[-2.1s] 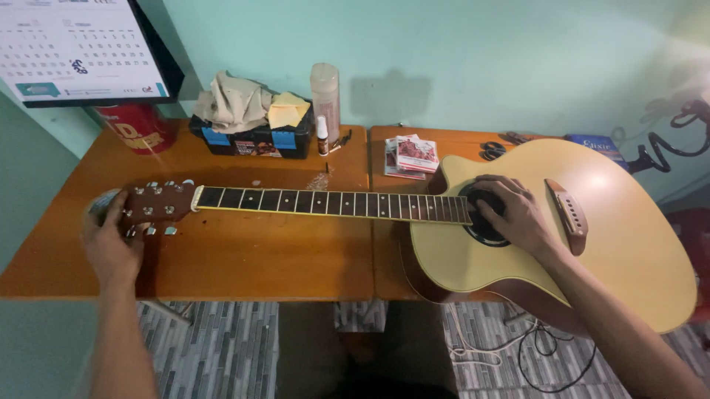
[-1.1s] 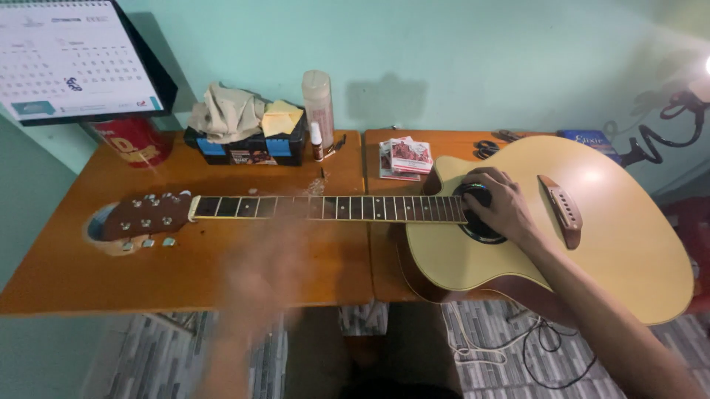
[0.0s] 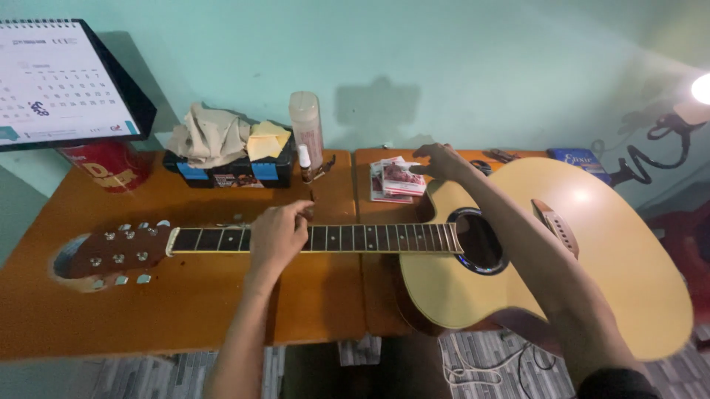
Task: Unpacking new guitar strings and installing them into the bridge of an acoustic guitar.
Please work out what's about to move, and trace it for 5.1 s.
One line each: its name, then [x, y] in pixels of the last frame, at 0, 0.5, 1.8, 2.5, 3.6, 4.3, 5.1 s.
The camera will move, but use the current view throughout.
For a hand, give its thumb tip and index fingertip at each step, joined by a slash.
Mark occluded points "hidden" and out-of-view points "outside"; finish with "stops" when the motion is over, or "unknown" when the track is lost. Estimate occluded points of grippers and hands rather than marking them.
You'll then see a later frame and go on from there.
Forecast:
red and white string packet: [404, 177] [399, 177] [395, 189] [396, 184] [387, 190] [360, 167] [346, 162]
guitar string with red tag: hidden hidden hidden hidden [417, 179] [427, 169] [384, 175]
left hand: [304, 222]/[316, 209] [303, 222]/[315, 212] [364, 191]/[354, 176] [367, 183]/[365, 177] [365, 178]/[370, 165] [341, 178]/[342, 162] [340, 182]/[331, 158]
right hand: [412, 171]/[413, 155] [411, 179]/[407, 152] [397, 192]/[404, 173] [395, 206]/[408, 159] [399, 188]/[407, 198] [437, 162]/[426, 179] [386, 167]/[386, 187]

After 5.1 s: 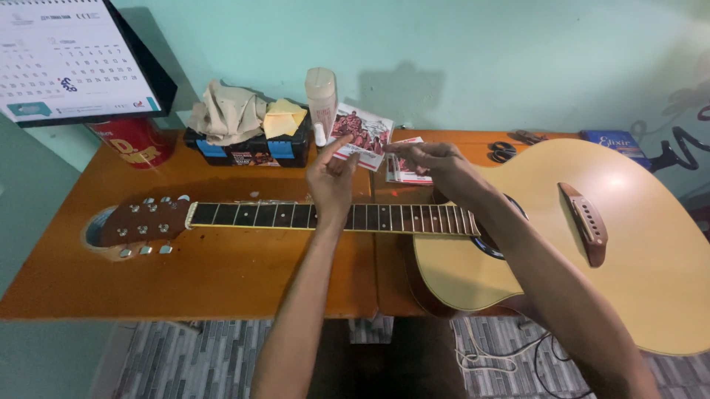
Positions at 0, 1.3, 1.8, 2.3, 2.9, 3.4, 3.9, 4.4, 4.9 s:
red and white string packet: [361, 136] [351, 183] stops
guitar string with red tag: [402, 153] [388, 162] [392, 166] [391, 173] [393, 179] [382, 177] [389, 178] [404, 181] [419, 187]
left hand: [356, 161]/[348, 136] [385, 164]/[376, 139] [382, 163]/[390, 156] [387, 167]/[393, 162] [382, 163]/[397, 157] [377, 164]/[386, 131] [385, 167]/[367, 121] [404, 182]/[373, 122] [415, 195]/[407, 152]
right hand: [404, 145]/[403, 166] [399, 141]/[393, 156] [400, 164]/[405, 137] [395, 176]/[418, 127] [407, 157]/[408, 141] [390, 176]/[392, 140] [401, 184]/[417, 155] [413, 181]/[407, 180] [439, 190]/[440, 137]

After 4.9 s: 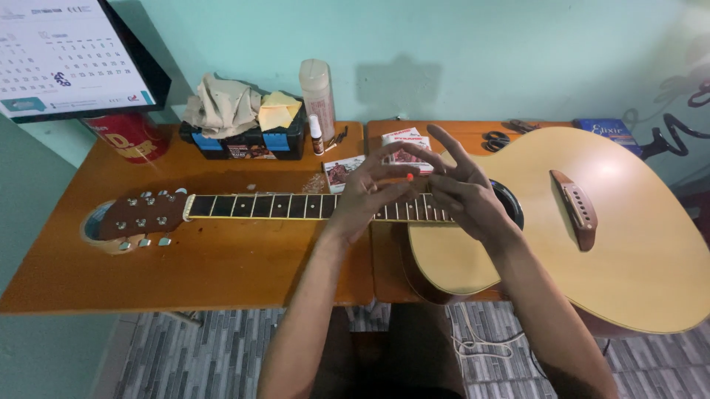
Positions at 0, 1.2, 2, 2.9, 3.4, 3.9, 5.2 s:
guitar string with red tag: [412, 176] [408, 174] [427, 175] [432, 176] [423, 190] [405, 187] [411, 198]
left hand: [407, 184]/[399, 142] [409, 192]/[397, 139] [405, 196]/[400, 145] [399, 194]/[388, 138] [417, 203]/[426, 149] [403, 211]/[390, 135] [404, 205]/[372, 123]
right hand: [431, 178]/[432, 126] [427, 185]/[428, 168] [466, 173]/[452, 138] [483, 194]/[480, 116] [477, 225]/[440, 131] [443, 202]/[443, 139] [483, 213]/[428, 168]

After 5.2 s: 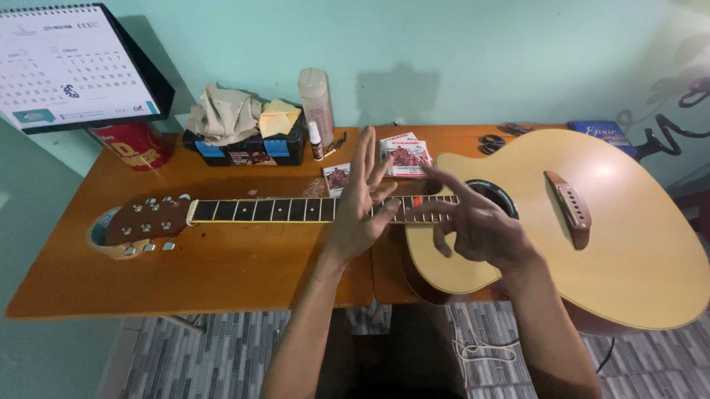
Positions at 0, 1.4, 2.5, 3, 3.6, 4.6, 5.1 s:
guitar string with red tag: [407, 199] [434, 175] [410, 175] [406, 184] [392, 197] [380, 197] [360, 188]
left hand: [400, 206]/[368, 128] [422, 174]/[427, 164] [400, 163]/[403, 152] [386, 162]/[388, 150] [373, 167]/[374, 158] [374, 173]/[375, 164] [324, 169]/[323, 161]
right hand: [475, 212]/[423, 171] [455, 165]/[443, 156] [468, 158]/[432, 157] [436, 194]/[429, 175] [450, 215]/[450, 215] [397, 207]/[395, 206] [396, 208]/[396, 201]

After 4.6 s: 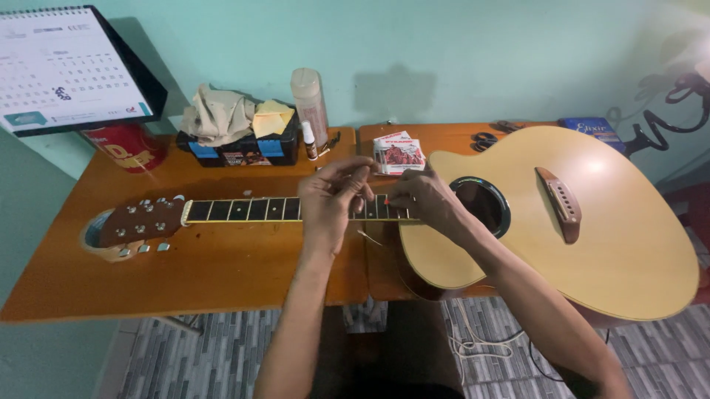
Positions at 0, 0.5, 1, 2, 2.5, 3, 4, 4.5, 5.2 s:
guitar string with red tag: [374, 193] [354, 185] [356, 182] [353, 186] [377, 198] [377, 192] [327, 180] [310, 174] [359, 163]
small dark bridge pin: hidden hidden hidden hidden hidden hidden hidden [323, 149] [394, 127]
left hand: [367, 169]/[368, 160] [317, 167]/[316, 158] [318, 167]/[317, 160] [287, 201]/[314, 187] [277, 194]/[298, 180] [374, 196]/[378, 194] [327, 184]/[327, 186] [310, 182]/[307, 178] [357, 166]/[357, 163]
right hand: [391, 203]/[389, 202] [390, 204]/[390, 198] [391, 203]/[382, 175] [388, 184]/[386, 175] [383, 206]/[382, 195] [384, 195]/[386, 190] [352, 151]/[348, 141] [335, 149]/[320, 150] [397, 131]/[395, 127]

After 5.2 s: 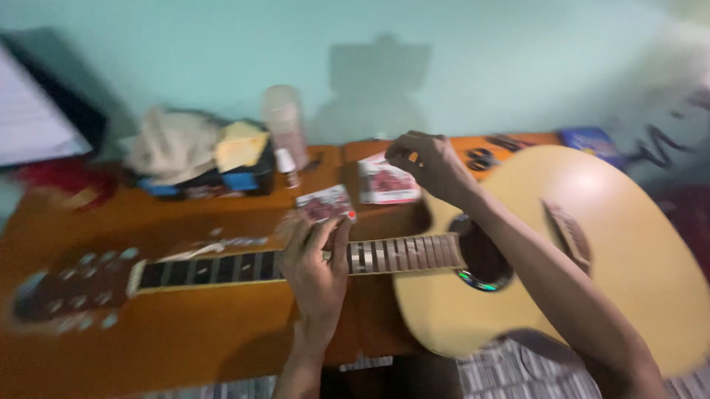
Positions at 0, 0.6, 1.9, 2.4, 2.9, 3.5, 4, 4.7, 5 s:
guitar string with red tag: [351, 216] [565, 218] [577, 219] [570, 222] stops
small dark bridge pin: [388, 156] [601, 214] [602, 217] [587, 219] stops
left hand: [348, 220]/[348, 216] [564, 218]/[554, 218] [568, 218]/[566, 219] [556, 221]/[563, 223] [565, 217]/[560, 217] [568, 218]/[562, 219] [570, 220]/[564, 221] stops
right hand: [392, 161]/[389, 157] [612, 216]/[614, 203] [600, 214]/[607, 205] [584, 217]/[594, 209] [587, 220]/[592, 222] [593, 221]/[603, 215] [588, 217]/[594, 220] [586, 216]/[595, 213] [587, 215]/[597, 212]

